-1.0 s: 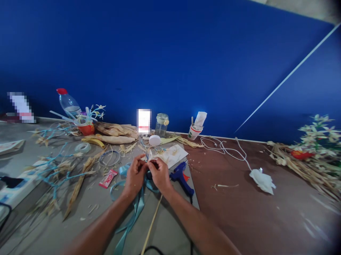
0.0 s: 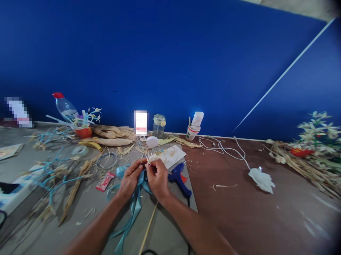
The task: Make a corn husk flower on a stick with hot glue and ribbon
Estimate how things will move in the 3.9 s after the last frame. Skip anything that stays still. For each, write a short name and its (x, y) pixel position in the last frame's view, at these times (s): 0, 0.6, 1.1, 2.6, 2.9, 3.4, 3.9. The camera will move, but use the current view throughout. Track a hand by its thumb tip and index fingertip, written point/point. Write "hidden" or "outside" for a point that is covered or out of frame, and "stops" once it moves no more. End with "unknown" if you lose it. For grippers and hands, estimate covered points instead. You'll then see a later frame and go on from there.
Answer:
white corn husk flower: (149, 159) (142, 161) (144, 162) (146, 164) (147, 166) (147, 168) (151, 174)
left hand: (143, 166)/(146, 161) (144, 165)/(142, 163) (145, 166)/(144, 164) (146, 167)/(146, 166) (146, 168)/(147, 165) (146, 168)/(148, 168) (149, 173)/(150, 174)
right hand: (149, 165)/(148, 168) (147, 168)/(145, 166) (149, 161)/(150, 164) (156, 156)/(152, 159) (150, 161)/(151, 163) (151, 161)/(148, 161) (146, 165)/(150, 167)

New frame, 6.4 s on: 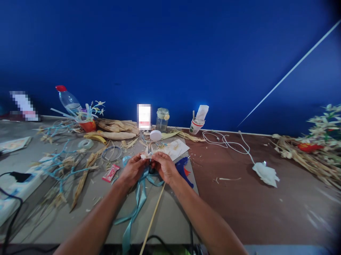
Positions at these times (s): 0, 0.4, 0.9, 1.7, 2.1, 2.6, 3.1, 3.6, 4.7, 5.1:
white corn husk flower: (147, 154) (148, 155) (147, 153) (150, 153) (147, 152) (142, 149) (141, 149) (139, 149) stops
left hand: (148, 160)/(147, 157) (149, 161)/(149, 158) (148, 160)/(147, 159) (148, 160)/(149, 159) (146, 159)/(145, 159) (143, 156)/(141, 156) (141, 155)/(140, 156) (140, 154)/(139, 155) stops
right hand: (153, 155)/(154, 158) (153, 155)/(156, 158) (151, 158)/(152, 155) (148, 159)/(150, 158) (152, 156)/(152, 152) (167, 152)/(168, 153) (166, 146)/(166, 144) (159, 153)/(156, 151) (151, 149)/(151, 148) (152, 146)/(153, 144)

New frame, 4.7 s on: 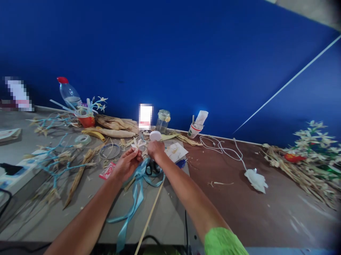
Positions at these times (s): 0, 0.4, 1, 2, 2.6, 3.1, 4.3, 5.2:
white corn husk flower: (137, 145) (138, 146) (139, 146) (140, 147) (142, 152) (141, 152) (137, 151) (134, 150)
small corn husk strip: hidden hidden hidden (153, 143) (152, 149) (148, 154) hidden hidden
left hand: (139, 151)/(137, 152) (139, 152)/(137, 153) (140, 152)/(138, 153) (141, 152)/(139, 153) (147, 157)/(146, 154) (151, 158)/(149, 159) (146, 156)/(142, 159) (144, 153)/(140, 159)
right hand: (150, 149)/(149, 148) (151, 146)/(152, 144) (153, 144)/(153, 141) (151, 141)/(151, 144) (154, 148)/(154, 152) (151, 152)/(151, 154) (168, 143)/(169, 150) (158, 162)/(156, 156)

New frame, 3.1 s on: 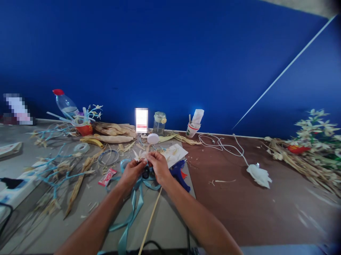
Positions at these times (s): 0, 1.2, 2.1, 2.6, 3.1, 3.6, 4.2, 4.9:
white corn husk flower: (139, 157) (134, 155) (131, 155) (123, 159) (123, 160) (132, 162) (127, 160) (120, 156)
black-handled scissors: (147, 171) (147, 171) (147, 171) (143, 170) (142, 162) (154, 153) (157, 150) (146, 160)
small corn husk strip: (145, 158) hidden hidden hidden (138, 157) (147, 160) (145, 157) (138, 157)
left hand: (148, 162)/(147, 163) (143, 160)/(140, 163) (141, 157)/(138, 163) (140, 157)/(138, 160) (140, 156)/(139, 158) (146, 162)/(145, 167) (142, 157)/(144, 160) (136, 154)/(134, 158)
right hand: (148, 156)/(148, 158) (165, 145)/(166, 152) (157, 165)/(155, 159) (152, 165)/(150, 164) (145, 170)/(145, 159) (150, 157)/(153, 148) (152, 155)/(155, 147) (145, 168)/(145, 160)

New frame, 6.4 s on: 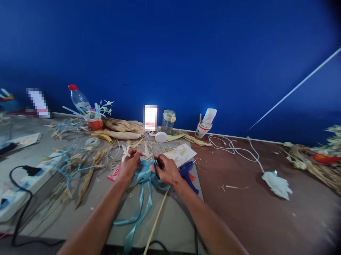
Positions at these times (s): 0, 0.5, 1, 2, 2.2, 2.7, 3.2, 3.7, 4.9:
white corn husk flower: (126, 152) (125, 154) (126, 152) (125, 152) (124, 151) (124, 151) (129, 152) (136, 157) (136, 157)
black-handled scissors: (156, 159) (153, 163) (152, 163) (152, 164) (155, 162) (155, 165) (155, 167) stops
small corn husk strip: (142, 154) (141, 152) (140, 151) (141, 151) (140, 151) (137, 145) (138, 144) hidden hidden
right hand: (153, 167)/(153, 160) (151, 171)/(152, 166) (150, 172)/(151, 167) (150, 171)/(150, 166) (151, 170)/(152, 164) (153, 173)/(152, 170) (156, 176)/(154, 173) (157, 177)/(157, 177) (157, 177)/(156, 176)

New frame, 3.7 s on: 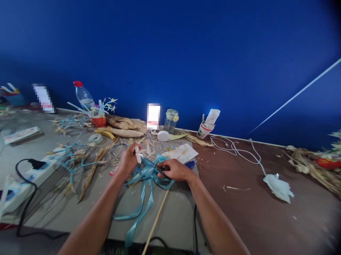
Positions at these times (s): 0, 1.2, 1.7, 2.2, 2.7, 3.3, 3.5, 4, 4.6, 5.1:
white corn husk flower: (139, 154) (139, 155) (137, 153) (124, 144) (127, 146) (150, 152) (151, 151) (152, 154) (152, 152) (152, 155)
black-handled scissors: (158, 167) (158, 167) (158, 167) (161, 157) (155, 163) stops
small corn husk strip: hidden hidden hidden (140, 148) (145, 149) (157, 149) (159, 149) (160, 149) (157, 152) (157, 153)
left hand: (141, 154)/(142, 151) (141, 154)/(143, 152) (141, 152)/(142, 150) (140, 146)/(138, 148) (144, 149)/(141, 149) (154, 156)/(156, 153) (152, 155)/(154, 154) (153, 155)/(151, 160) (152, 155)/(152, 154) (152, 156)/(152, 158)
right hand: (159, 175)/(159, 174) (159, 175)/(158, 174) (160, 176)/(159, 174) (159, 165)/(161, 159) (159, 157)/(158, 156) (162, 149)/(161, 152) (166, 148)/(164, 150) (164, 148)/(163, 151) (160, 150)/(160, 155) (159, 152)/(157, 156)

